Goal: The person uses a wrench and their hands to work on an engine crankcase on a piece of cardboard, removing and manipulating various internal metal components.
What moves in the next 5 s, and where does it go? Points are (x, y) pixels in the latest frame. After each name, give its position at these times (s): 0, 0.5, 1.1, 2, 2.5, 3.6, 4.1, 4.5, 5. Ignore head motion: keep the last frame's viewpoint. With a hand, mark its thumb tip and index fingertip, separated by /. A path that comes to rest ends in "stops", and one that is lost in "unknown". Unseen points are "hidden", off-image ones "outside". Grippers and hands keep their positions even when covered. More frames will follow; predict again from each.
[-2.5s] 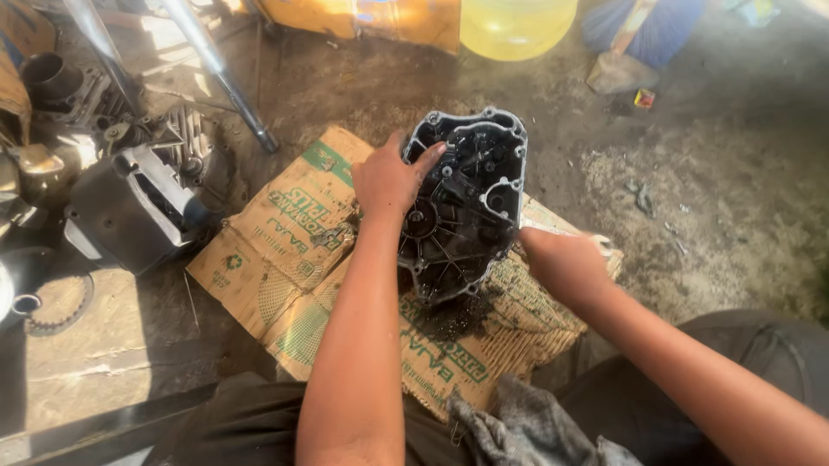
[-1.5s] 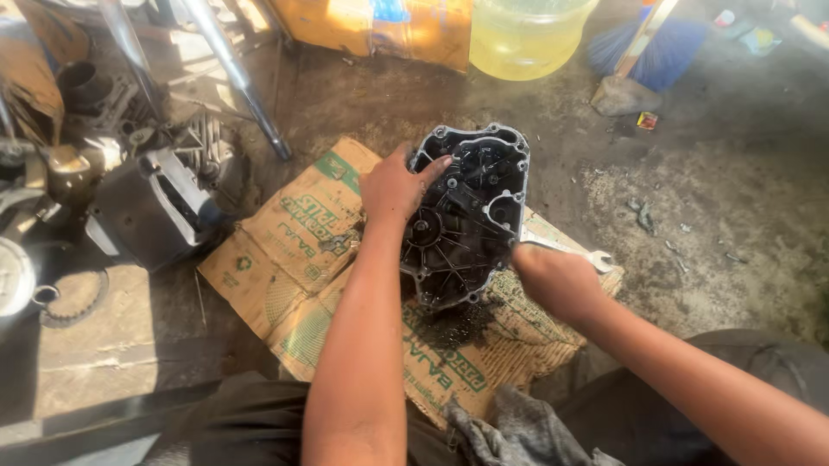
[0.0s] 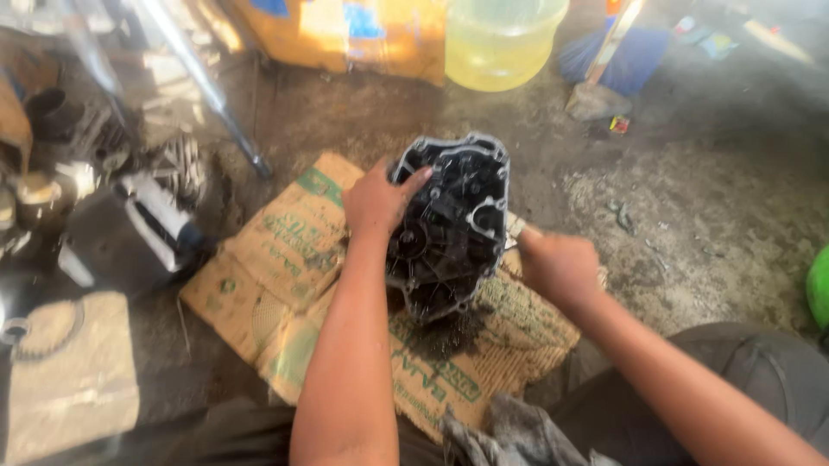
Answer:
black engine crankcase cover: (447, 227) (450, 219) (449, 216) (447, 210) (450, 216) (453, 201) (453, 206) (443, 214) (447, 219)
thin dark metal scraper: (514, 242) (513, 235) (495, 268) (544, 195) (506, 247) (500, 243) (510, 242) (506, 240) (500, 248)
right hand: (526, 251)/(533, 257) (514, 246)/(532, 253) (512, 270)/(516, 266) (543, 216)/(545, 216) (505, 249)/(531, 258) (499, 254)/(522, 263) (504, 255)/(526, 261) (503, 246)/(523, 254) (500, 255)/(522, 263)

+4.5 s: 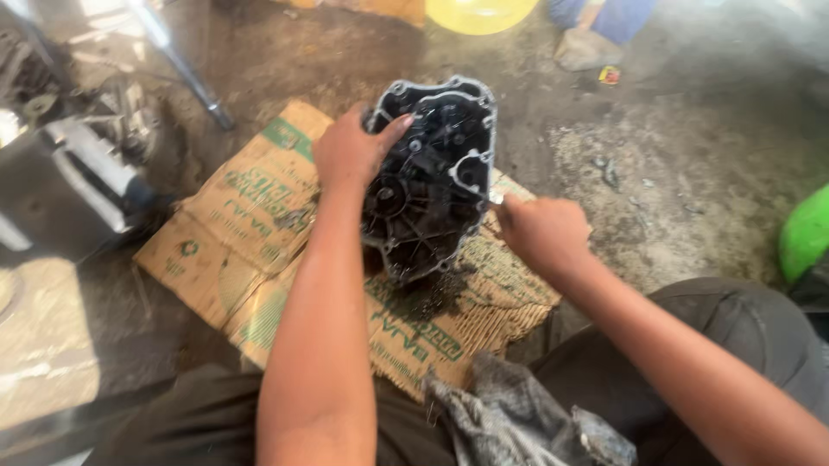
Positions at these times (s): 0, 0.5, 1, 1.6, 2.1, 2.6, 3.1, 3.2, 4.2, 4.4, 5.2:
thin dark metal scraper: (497, 207) (490, 215) (501, 216) (526, 181) (494, 217) (497, 212) (502, 200) (495, 213) (492, 214) (499, 202) (498, 200)
right hand: (493, 214)/(514, 223) (490, 223)/(512, 232) (499, 221)/(519, 230) (524, 194)/(541, 210) (502, 205)/(520, 220) (491, 215)/(515, 226) (496, 212)/(518, 232) (499, 215)/(518, 230) stops

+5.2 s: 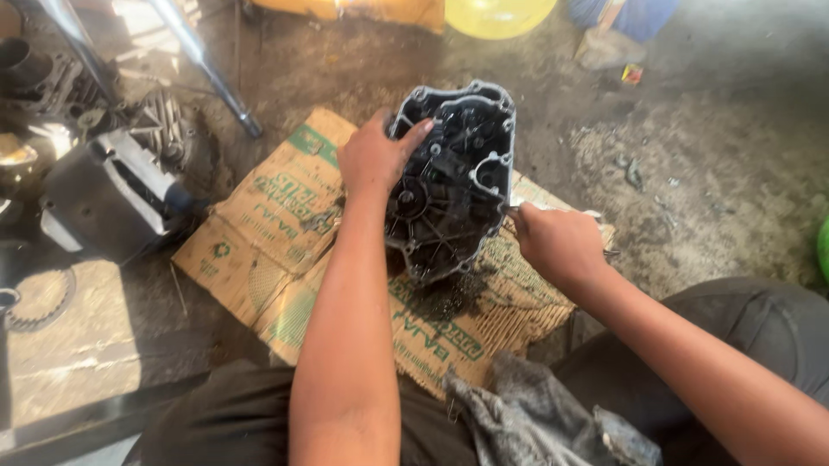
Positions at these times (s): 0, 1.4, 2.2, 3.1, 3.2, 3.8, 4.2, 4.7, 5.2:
black engine crankcase cover: (448, 181) (448, 192) (450, 189) (419, 185) stops
thin dark metal scraper: (510, 210) (515, 222) (508, 226) (530, 187) (509, 202) (490, 214) (488, 213) (488, 215) (490, 222)
left hand: (430, 131)/(388, 128) (437, 130)/(387, 116) (436, 132)/(386, 119) (383, 138)/(344, 158) (383, 137)/(343, 159) (380, 142)/(339, 159) (384, 136)/(344, 159) stops
right hand: (511, 229)/(527, 236) (521, 228)/(531, 238) (510, 240)/(521, 249) (527, 203)/(538, 203) (515, 213)/(520, 211) (495, 216)/(499, 220) (492, 217)/(511, 225) (488, 220)/(507, 227) (491, 226)/(512, 235)

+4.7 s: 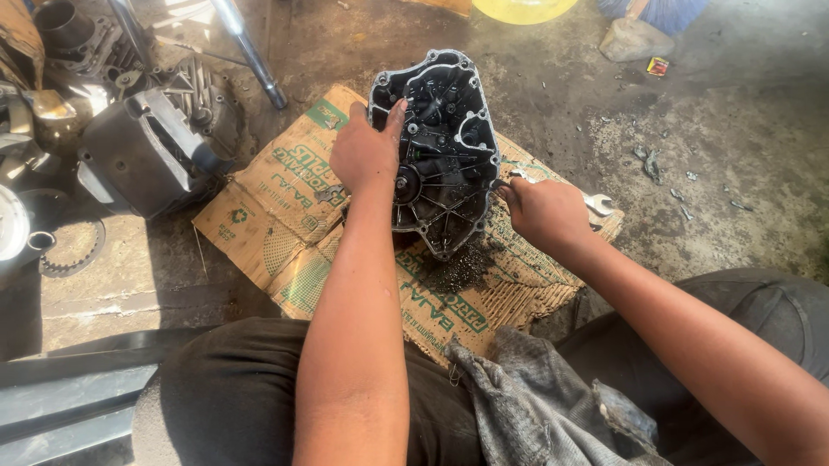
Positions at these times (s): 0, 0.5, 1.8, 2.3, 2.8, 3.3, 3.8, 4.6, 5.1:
thin dark metal scraper: (501, 186) (503, 194) (506, 186) (506, 189) (507, 190) (517, 193) (508, 186) (508, 193) (521, 172)
right hand: (501, 191)/(520, 199) (504, 198)/(524, 208) (510, 189)/(522, 209) (504, 191)/(518, 212) (507, 195)/(519, 212) (515, 193)/(525, 216) (507, 190)/(522, 208) (506, 199)/(522, 215) (516, 173)/(535, 203)

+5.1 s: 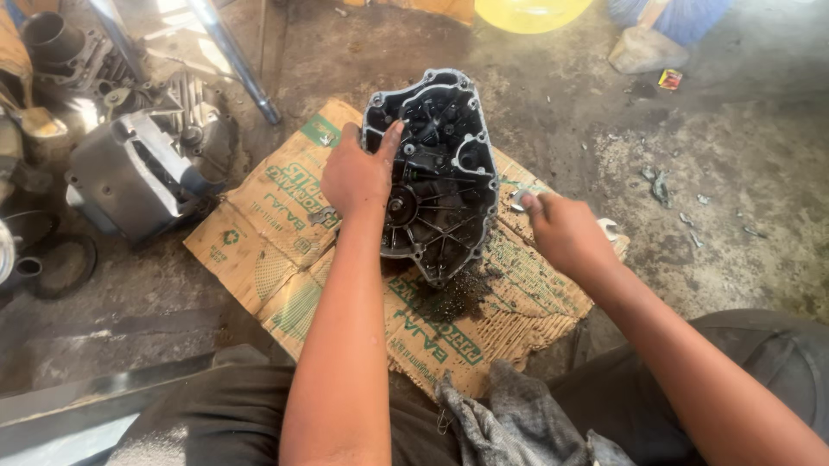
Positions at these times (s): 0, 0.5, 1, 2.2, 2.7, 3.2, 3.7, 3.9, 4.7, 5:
thin dark metal scraper: (523, 198) (507, 208) (506, 208) (504, 209) (505, 209) (505, 210) (494, 220) (502, 211) (507, 215) (482, 219)
left hand: (403, 123)/(359, 143) (406, 120)/(365, 147) (408, 119)/(367, 148) (400, 119)/(359, 142) (406, 118)/(366, 146) (409, 118)/(370, 146) (398, 124)/(355, 135) (404, 119)/(361, 139) (427, 117)/(381, 129) (422, 124)/(377, 129)
right hand: (519, 200)/(538, 230) (506, 215)/(520, 220) (504, 216)/(518, 224) (506, 218)/(523, 235) (504, 211)/(521, 220) (504, 211)/(519, 222) (494, 228)/(510, 242) (499, 213)/(514, 227) (505, 217)/(517, 234) (483, 221)/(497, 245)

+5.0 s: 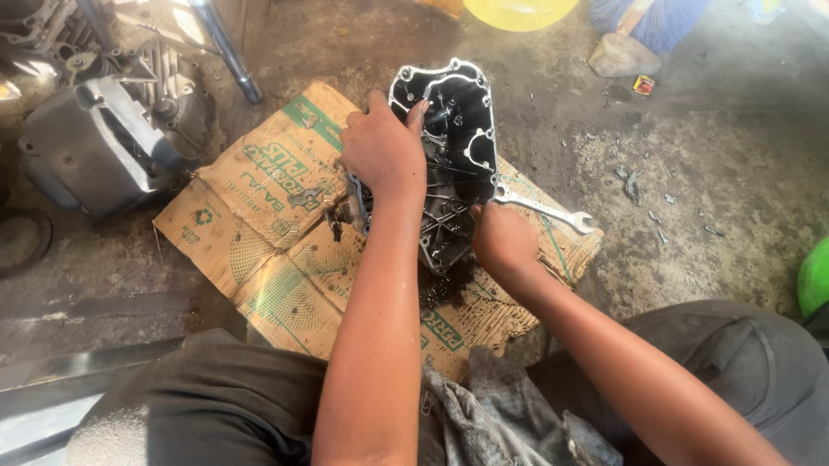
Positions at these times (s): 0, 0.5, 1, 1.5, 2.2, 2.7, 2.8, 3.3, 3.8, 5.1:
thin dark metal scraper: (475, 210) (518, 195) (504, 197) (503, 204) (523, 188) (501, 205) (499, 209) (492, 221) (503, 215) (498, 215)
right hand: (477, 211)/(489, 236) (523, 201)/(531, 209) (507, 199)/(520, 207) (503, 205)/(515, 217) (524, 191)/(534, 203) (499, 207)/(515, 219) (497, 208)/(513, 218) (486, 224)/(502, 231) (502, 228)/(513, 232) (497, 221)/(515, 230)

